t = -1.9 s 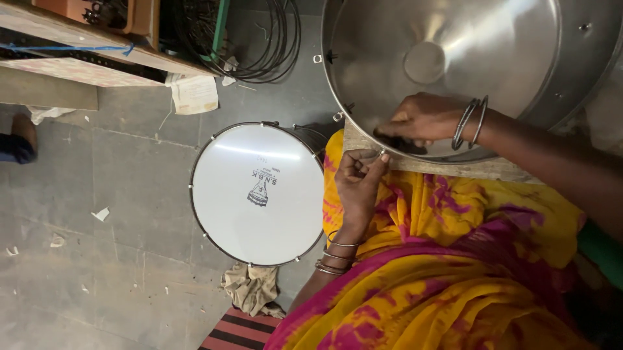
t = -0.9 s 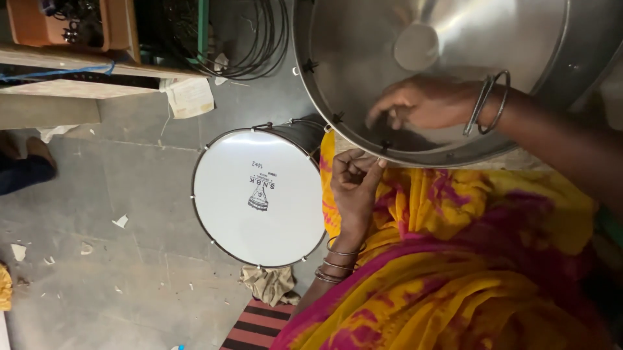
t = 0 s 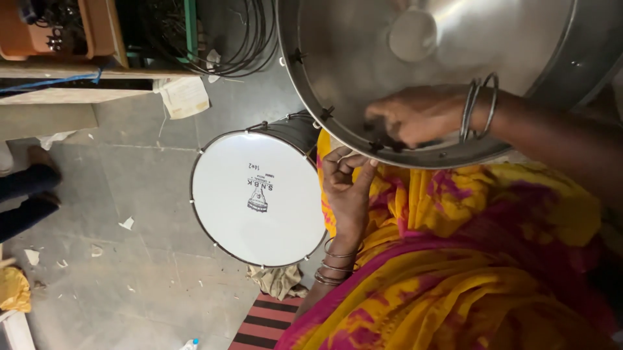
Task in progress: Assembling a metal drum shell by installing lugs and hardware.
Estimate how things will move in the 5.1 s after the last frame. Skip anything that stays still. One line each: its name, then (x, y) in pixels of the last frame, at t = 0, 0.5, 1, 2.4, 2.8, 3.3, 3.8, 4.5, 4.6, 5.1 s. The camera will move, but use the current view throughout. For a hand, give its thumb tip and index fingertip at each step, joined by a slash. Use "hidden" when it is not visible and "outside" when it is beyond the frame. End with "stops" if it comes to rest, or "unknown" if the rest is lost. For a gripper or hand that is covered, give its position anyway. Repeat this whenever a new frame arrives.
steel drum shell: (438, 49) (435, 49) (437, 48) (442, 50) (441, 46) (446, 52) outside stops
left hand: (373, 162)/(352, 149) (371, 161)/(351, 148) (374, 160)/(354, 148) (367, 157)/(351, 147) (364, 160)/(370, 157) (367, 161)/(369, 164) (359, 160)/(353, 134) (386, 156)/(379, 136) (384, 152)/(374, 130) (380, 153)/(375, 135)
right hand: (386, 135)/(368, 118) (379, 150)/(362, 130) (372, 143)/(384, 142) (369, 139)/(375, 139) (376, 139)/(371, 132) (375, 143)/(377, 142) unknown

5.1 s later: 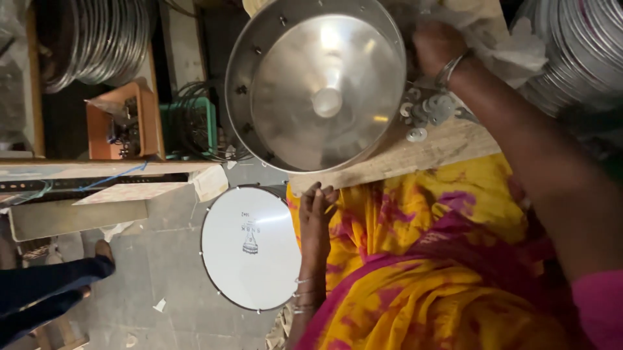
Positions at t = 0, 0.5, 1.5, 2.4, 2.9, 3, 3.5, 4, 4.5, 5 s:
silver lug bolt: hidden hidden hidden (370, 185) (340, 233) (332, 235) (335, 238) (326, 235) (323, 240) (318, 236)
dark wing nut: hidden hidden hidden (380, 186) (356, 218) (347, 219) (353, 218) (348, 211) (344, 223) (338, 223)
left hand: (318, 193)/(320, 184) (314, 204)/(319, 198) (315, 205)/(320, 197) (354, 223)/(341, 201) (331, 253)/(322, 246) (327, 252)/(318, 246) (328, 258)/(314, 253) (318, 258)/(303, 254) (315, 253)/(303, 248) (315, 249)/(304, 243)
right hand: (421, 44)/(420, 42) (426, 36)/(432, 23) (434, 33)/(435, 15) (393, 178)/(378, 170) (361, 214)/(353, 212) (355, 225)/(348, 215) (361, 219)/(350, 210) (363, 215)/(350, 207) (347, 218)/(333, 209) (356, 223)/(346, 217)

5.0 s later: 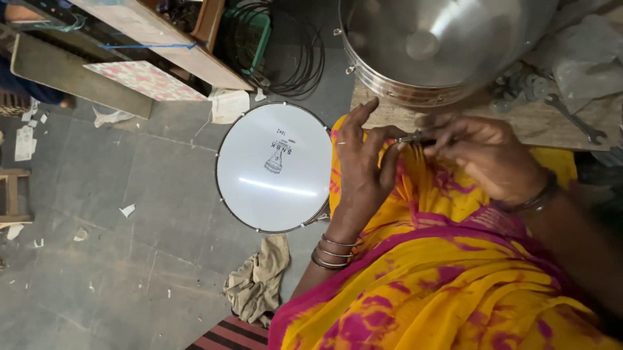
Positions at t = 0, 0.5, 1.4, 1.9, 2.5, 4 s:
silver lug bolt: (406, 139) (420, 146) (423, 153) (420, 153) (423, 155) (409, 149)
dark wing nut: (423, 138) (434, 145) (440, 155) (434, 157) (436, 160) hidden
left hand: (404, 146)/(402, 132) (411, 150)/(410, 137) (413, 157)/(413, 144) (409, 158)/(416, 145) (411, 159)/(418, 148) (401, 154)/(395, 145)
right hand: (447, 140)/(434, 135) (476, 101)/(428, 117) (479, 111)/(438, 136) (465, 125)/(426, 151) (465, 129)/(440, 156) (453, 152)/(448, 157)

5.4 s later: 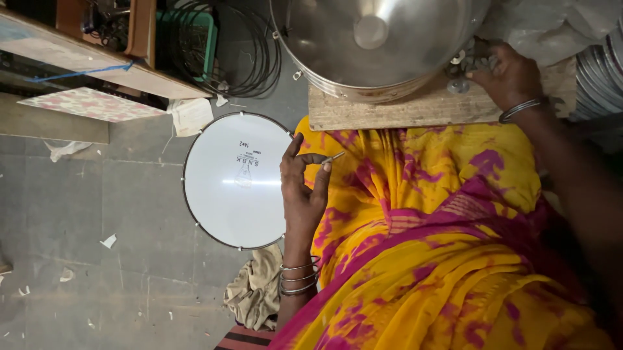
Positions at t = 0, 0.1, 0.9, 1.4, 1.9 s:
silver lug bolt: (333, 158) (333, 159) (386, 149) (393, 161) (391, 163)
flat metal washer: (474, 64) (474, 64) (411, 146) (398, 161) (397, 162)
left hand: (328, 165)/(322, 160) (328, 165)/(322, 159) (384, 149)/(384, 163) (391, 162)/(392, 171) (390, 161)/(393, 176)
right hand: (468, 76)/(488, 55) (466, 79)/(488, 60) (416, 153)/(415, 139) (398, 170)/(395, 152) (400, 165)/(398, 162)

